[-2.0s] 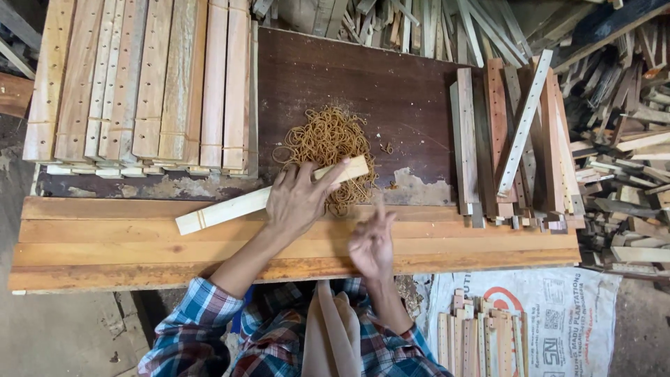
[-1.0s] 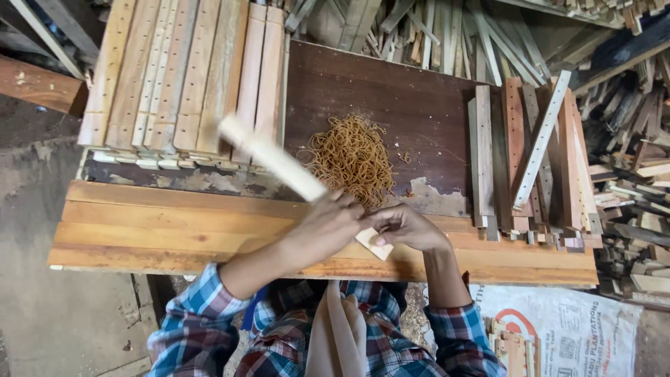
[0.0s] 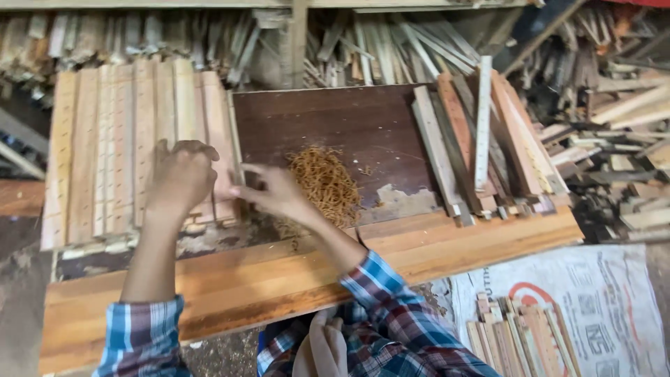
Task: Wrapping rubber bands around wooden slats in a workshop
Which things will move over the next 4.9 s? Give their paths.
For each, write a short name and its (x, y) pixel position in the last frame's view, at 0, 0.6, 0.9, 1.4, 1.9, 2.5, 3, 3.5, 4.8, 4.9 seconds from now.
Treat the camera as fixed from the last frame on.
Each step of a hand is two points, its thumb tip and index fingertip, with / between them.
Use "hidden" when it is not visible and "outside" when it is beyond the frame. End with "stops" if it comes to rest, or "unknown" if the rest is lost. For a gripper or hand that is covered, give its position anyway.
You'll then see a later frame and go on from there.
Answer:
white drilled slat bundle: (484, 123) (484, 123) (484, 123) (484, 123) (484, 123) (484, 123) (484, 123) (436, 143) (297, 231) (296, 230)
pale plain wooden slat: (437, 147) (437, 147) (426, 140) (414, 165) (414, 171) (417, 176) (414, 157) (419, 158) hidden hidden
pink drilled slat bundle: hidden hidden hidden (423, 161) (418, 168) (418, 182) (422, 177) stops
left hand: (210, 177)/(215, 168) (432, 200)/(431, 186) (446, 196)/(436, 183) (414, 195)/(407, 185) (419, 201)/(406, 193) (400, 223)/(393, 211) (415, 202)/(397, 186) (424, 184)/(421, 184) (298, 245)/(298, 227) (308, 238)/(304, 220)
right hand: (230, 194)/(239, 170) (442, 197)/(453, 183) (438, 204)/(452, 191) (423, 210)/(422, 207) (411, 218)/(418, 206) (407, 181)/(409, 175) (433, 172)/(436, 171) (433, 188)/(435, 183) (365, 195)/(369, 182) (364, 195)/(369, 183)

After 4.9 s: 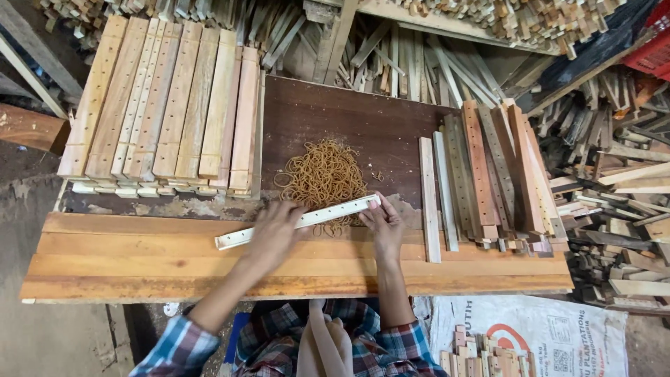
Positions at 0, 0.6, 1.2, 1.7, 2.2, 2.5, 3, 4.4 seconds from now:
white drilled slat bundle: (299, 221) (288, 224) (288, 225) (287, 223) (286, 224) (284, 224) (288, 224) (383, 194)
left hand: (309, 232)/(309, 213) (343, 221)/(341, 207) (333, 229)/(330, 216) (334, 226)/(334, 211) (338, 227)/(336, 211) (335, 223)/(334, 210) (339, 230)/(341, 198) (396, 204)/(375, 185)
right hand: (371, 203)/(378, 192) (370, 205)/(367, 200) (357, 195)/(363, 188) (348, 208)/(348, 217) (348, 212)/(350, 221) (385, 213)/(380, 214) (347, 225)/(350, 209) (344, 238)/(358, 229)

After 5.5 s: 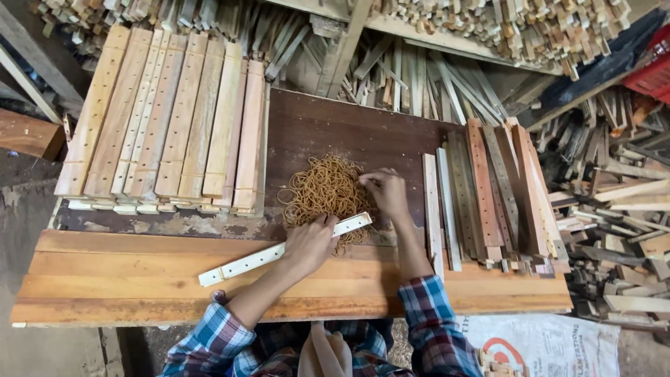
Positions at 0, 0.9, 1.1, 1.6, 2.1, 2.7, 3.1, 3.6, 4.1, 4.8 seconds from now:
white drilled slat bundle: (287, 248) (291, 247) (293, 245) (286, 261) (275, 158) (244, 112) (244, 121) stops
pink drilled slat bundle: (433, 215) (433, 215) (433, 215) (433, 215) (433, 215) (433, 215) (433, 215) (432, 198) (420, 194) (439, 203)
left hand: (334, 244)/(334, 230) (353, 229)/(357, 203) (354, 227)/(361, 204) (352, 263)/(343, 240) (313, 220)/(309, 185) (248, 151)/(251, 140) (297, 178)/(295, 157) (423, 239)/(418, 226) (436, 224)/(426, 212) (444, 221)/(436, 219)
right hand: (361, 183)/(360, 180) (354, 250)/(365, 227) (400, 251)/(390, 251) (361, 237)/(360, 236) (309, 227)/(313, 195) (214, 189)/(240, 157) (313, 213)/(318, 188) (432, 248)/(443, 237) (431, 247)/(439, 240) (438, 249)/(437, 254)

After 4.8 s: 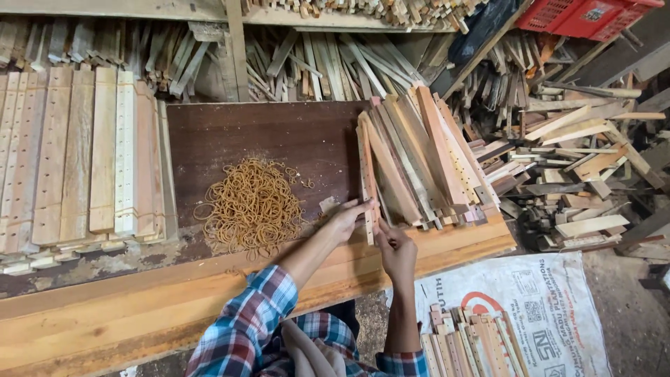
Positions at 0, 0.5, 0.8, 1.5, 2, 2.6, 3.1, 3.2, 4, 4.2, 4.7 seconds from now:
pink drilled slat bundle: (367, 183) (324, 217) (253, 242) (221, 262) (219, 262) (217, 260) (208, 254) (209, 254) (212, 256) (210, 256) (208, 264)
left hand: (376, 200)/(373, 200) (323, 260)/(314, 233) (240, 272)/(241, 251) (288, 248)/(272, 229) (286, 249)/(269, 233) (285, 243)/(267, 231) (275, 222)/(272, 199) (271, 225)/(270, 205) (274, 225)/(270, 208) (271, 227)/(270, 207) (271, 234)/(262, 217)
right hand: (372, 228)/(373, 233) (369, 188)/(363, 177) (329, 201)/(326, 190) (296, 190)/(292, 184) (302, 191)/(300, 179) (293, 205)/(291, 203) (288, 243)/(293, 216) (291, 234)/(287, 231) (287, 226)/(288, 218) (284, 224)/(294, 212) (302, 250)/(293, 267)

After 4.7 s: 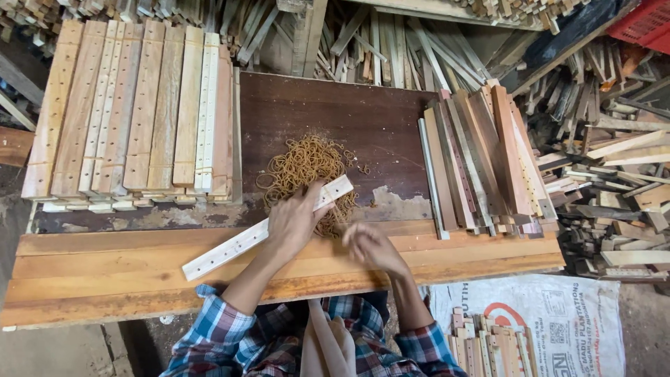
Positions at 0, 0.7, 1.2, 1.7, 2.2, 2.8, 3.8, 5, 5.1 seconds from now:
pink drilled slat bundle: (268, 227) (291, 258) (369, 172) (372, 172) (289, 224) (290, 202) (298, 210) (292, 227) (290, 229)
left hand: (329, 208)/(321, 190) (354, 247)/(352, 233) (393, 228)/(391, 173) (374, 197)/(366, 181) (294, 239)/(299, 218) (325, 203)/(322, 187) (347, 215)/(338, 203) (341, 267)/(333, 247) (341, 273)/(332, 249)
right hand: (352, 229)/(342, 244) (369, 225)/(364, 214) (398, 233)/(394, 226) (362, 226)/(350, 227) (375, 203)/(369, 195) (330, 216)/(332, 212) (369, 192)/(366, 181) (360, 260)/(351, 237) (361, 267)/(348, 241)

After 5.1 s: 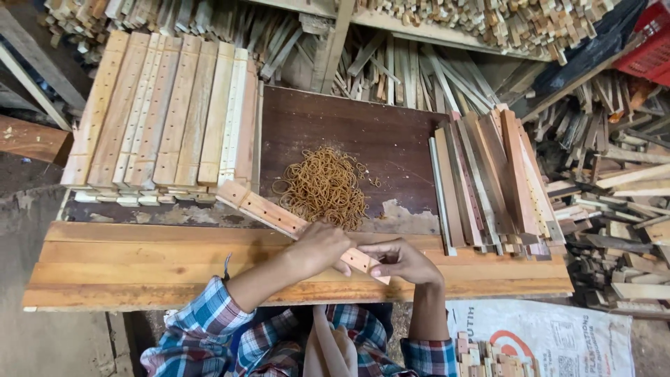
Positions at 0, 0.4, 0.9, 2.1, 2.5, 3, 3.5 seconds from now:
pink drilled slat bundle: (305, 231) (309, 207) (267, 134) (274, 144) (275, 137) stops
pile of tan rubber bands: (323, 188) (323, 188) (323, 188) (348, 188) (345, 193) (340, 189) (340, 189)
left hand: (348, 282)/(341, 258) (346, 251)/(346, 232) (275, 146)/(278, 150) (282, 179)/(281, 156) (315, 179)/(321, 157) (437, 232)/(436, 220) (428, 222)/(418, 218)
right hand: (370, 276)/(358, 250) (366, 258)/(356, 233) (261, 174)/(271, 164) (308, 203)/(313, 181) (395, 202)/(384, 190) (437, 242)/(459, 244) (435, 234)/(440, 233)

